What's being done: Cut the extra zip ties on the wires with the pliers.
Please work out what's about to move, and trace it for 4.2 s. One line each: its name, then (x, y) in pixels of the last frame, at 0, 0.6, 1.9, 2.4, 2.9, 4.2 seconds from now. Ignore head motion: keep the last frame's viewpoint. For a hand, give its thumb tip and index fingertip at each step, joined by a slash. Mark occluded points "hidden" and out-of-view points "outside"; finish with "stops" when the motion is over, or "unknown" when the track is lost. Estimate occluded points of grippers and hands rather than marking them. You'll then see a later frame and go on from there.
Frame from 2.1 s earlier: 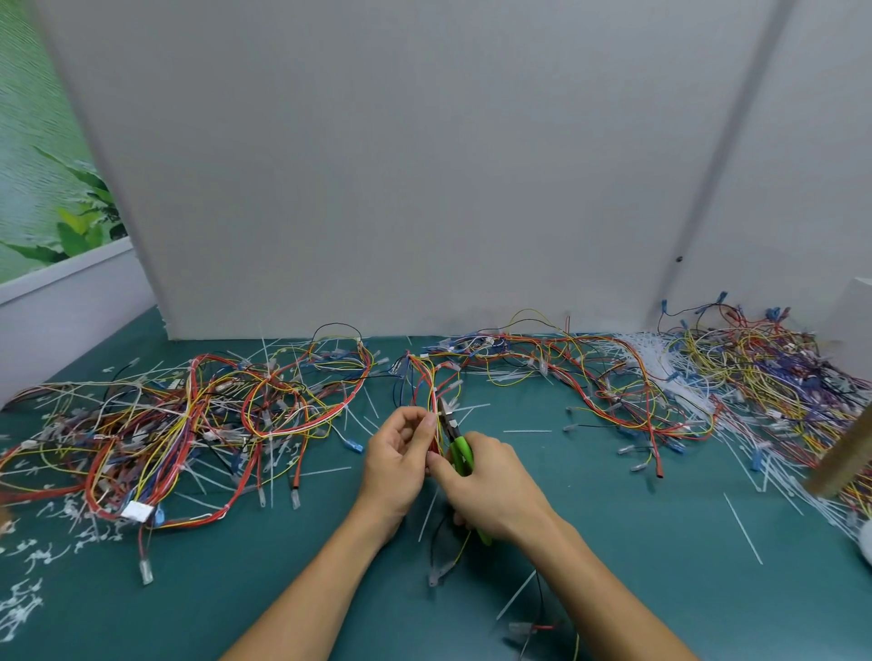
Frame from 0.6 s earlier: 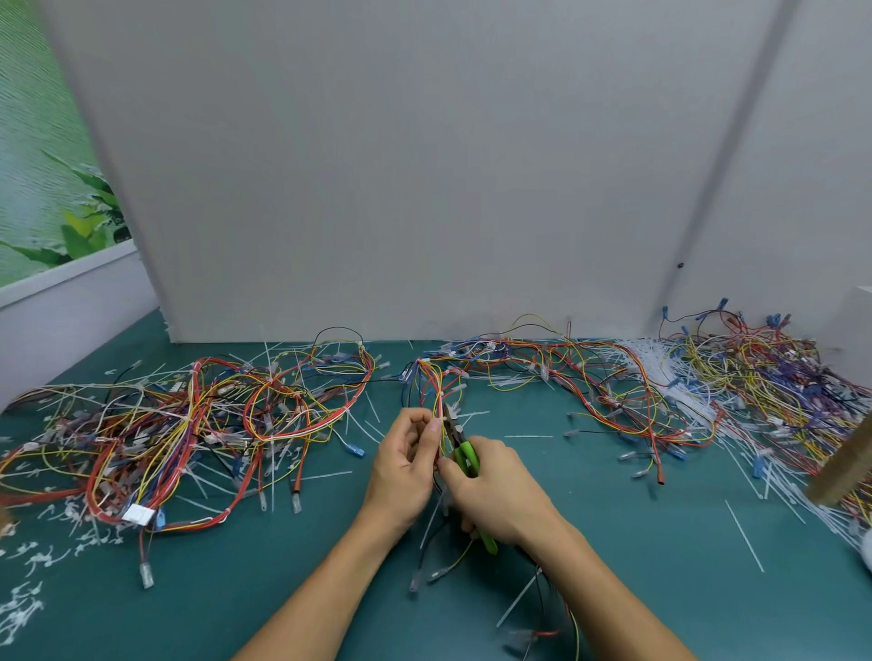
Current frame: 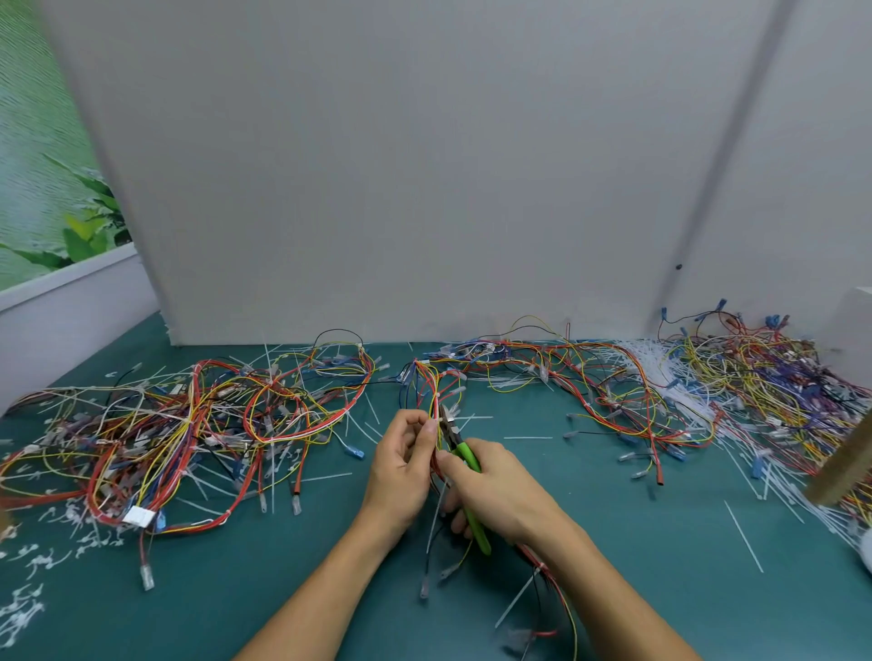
right hand: (439, 454)/(449, 478) (441, 457)/(458, 480) (439, 460)/(459, 484) (439, 467)/(459, 484) (438, 478)/(455, 487) (442, 469)/(459, 486)

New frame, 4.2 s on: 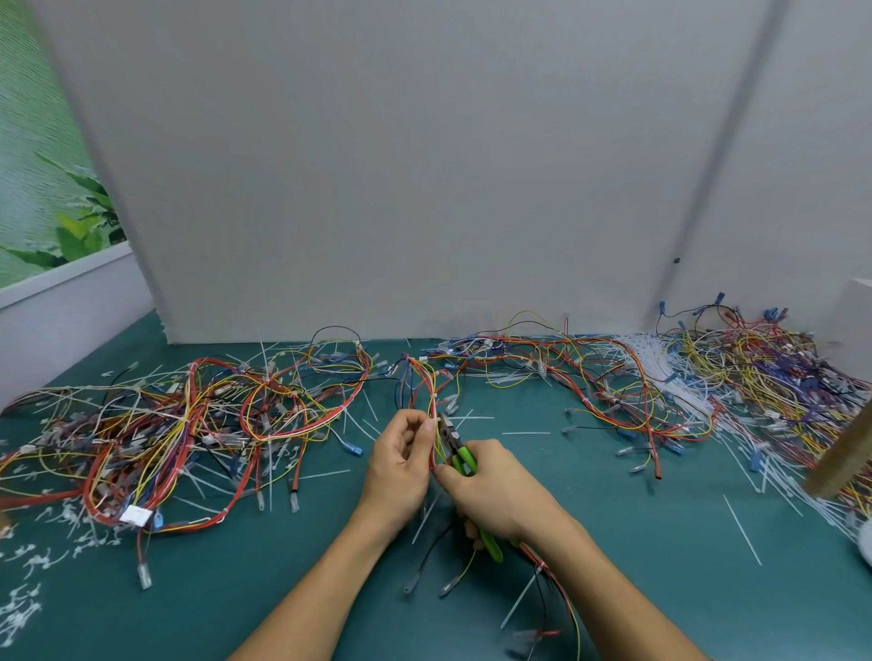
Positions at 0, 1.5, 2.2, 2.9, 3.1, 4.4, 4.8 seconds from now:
green-handled cutting pliers: (462, 457) (494, 424) (508, 437) (539, 419) (529, 420) (552, 409) (528, 417)
red, yellow and black wire harness: (436, 463) (445, 459) (453, 454) (453, 468) (449, 466) (434, 476) (449, 478)
left hand: (429, 422)/(435, 430) (421, 420)/(431, 428) (409, 412)/(421, 424) (407, 410)/(420, 446) (396, 408)/(414, 436) (398, 428)/(389, 411) (437, 471)/(463, 452)
right hand: (440, 465)/(457, 482) (468, 431)/(470, 437) (489, 422)/(483, 436) (517, 425)/(511, 421) (502, 434)/(501, 421) (528, 416)/(527, 402) (503, 433)/(501, 411)

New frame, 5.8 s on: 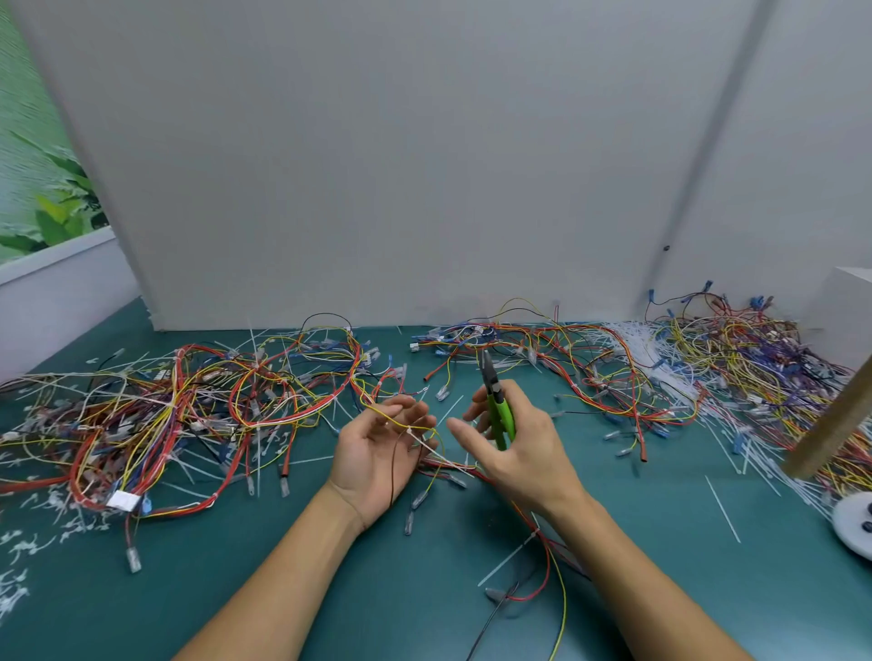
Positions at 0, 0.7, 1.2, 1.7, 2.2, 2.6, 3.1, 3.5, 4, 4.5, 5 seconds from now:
green-handled cutting pliers: (500, 408) (475, 431) (492, 414) (499, 406) (537, 394) (504, 413) (479, 441) stops
red, yellow and black wire harness: (431, 462) (437, 462) (447, 465) (449, 465) (445, 465) (438, 465) (434, 465) stops
left hand: (403, 411)/(414, 403) (430, 435)/(448, 427) (450, 437)/(449, 432) (456, 441)/(452, 437) (448, 434)/(445, 432) (417, 411)/(414, 410) (420, 411)/(423, 407) (421, 414)/(424, 410) (423, 414)/(426, 411) (427, 417)/(431, 411) (436, 423)/(439, 419)
right hand: (450, 423)/(473, 407) (445, 437)/(451, 426) (455, 422)/(464, 412) (459, 422)/(471, 412) (504, 399)/(514, 395) (498, 438)/(491, 406) (479, 458)/(454, 417) (476, 460)/(453, 423) (476, 457)/(455, 438) (475, 458)/(471, 464) (471, 454)/(467, 459)

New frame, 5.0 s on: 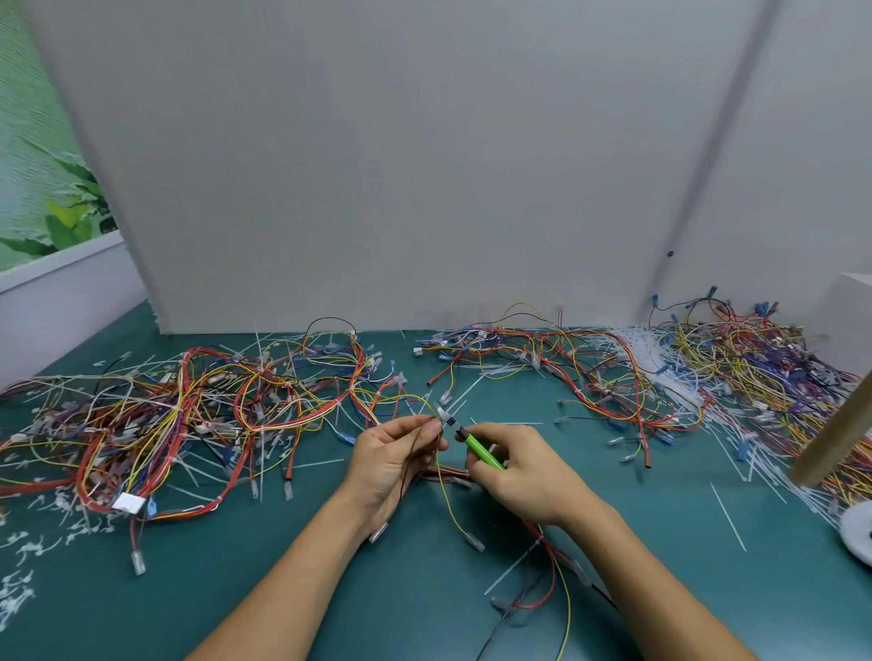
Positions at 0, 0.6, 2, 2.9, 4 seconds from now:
right hand: (474, 459)/(470, 465) (472, 456)/(455, 452) (467, 455)/(461, 454) (465, 454)/(452, 451) (461, 455)/(459, 459)

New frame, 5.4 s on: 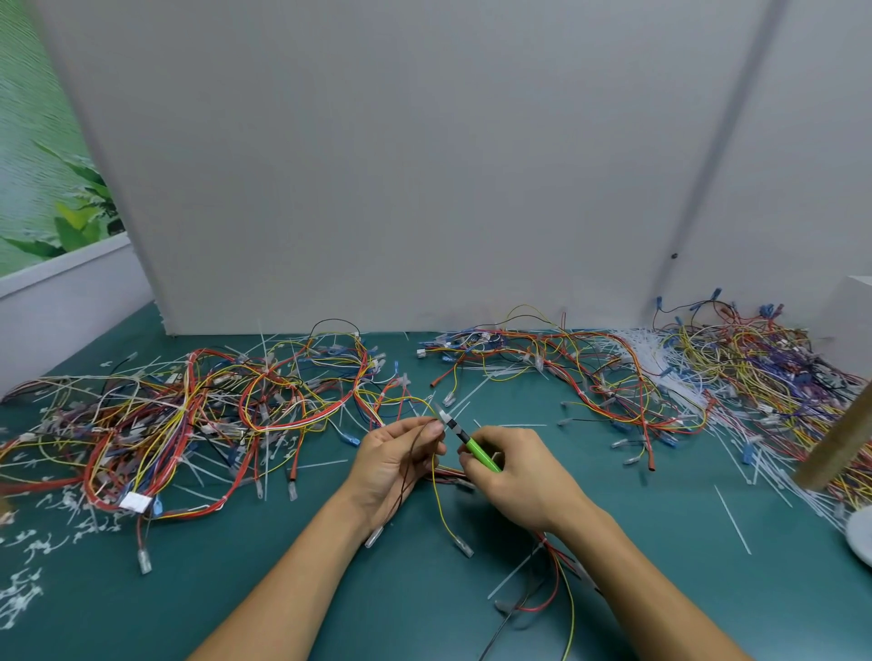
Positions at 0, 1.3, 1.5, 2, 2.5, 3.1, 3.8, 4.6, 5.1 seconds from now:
right hand: (464, 456)/(471, 466) (466, 454)/(472, 470) (461, 453)/(469, 465) (465, 453)/(475, 471) (464, 454)/(476, 473) (463, 456)/(477, 474) (458, 454)/(465, 467) (462, 446)/(454, 435) (464, 437)/(466, 460)

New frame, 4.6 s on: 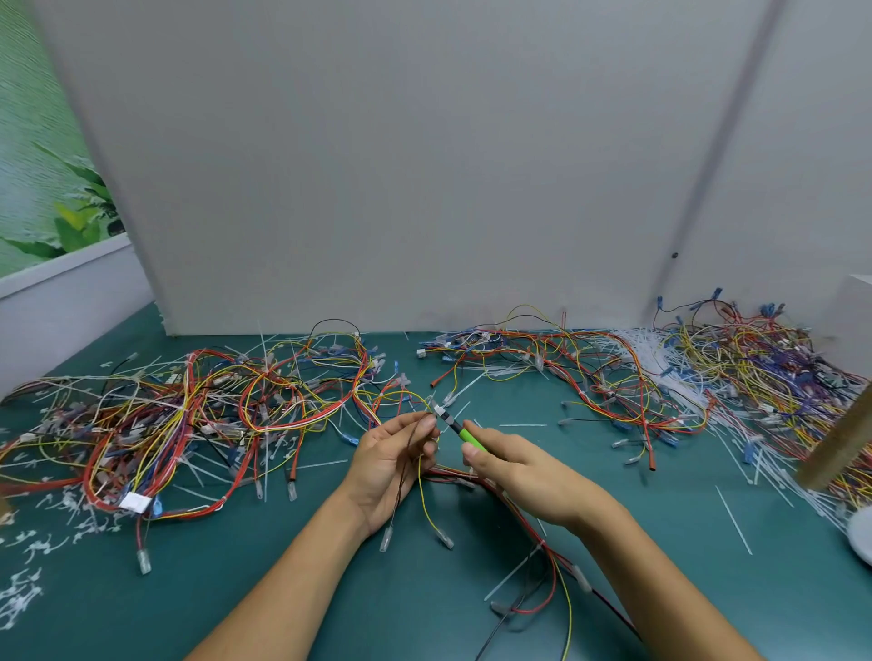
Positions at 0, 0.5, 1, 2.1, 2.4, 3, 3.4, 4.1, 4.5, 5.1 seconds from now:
right hand: (462, 446)/(454, 435) (463, 437)/(466, 460) (464, 434)/(474, 456) (465, 445)/(459, 438) (464, 447)/(459, 435) (461, 445)/(458, 441) (464, 446)/(461, 438) (468, 450)/(465, 449) (465, 448)/(481, 471) (451, 468)/(457, 448)

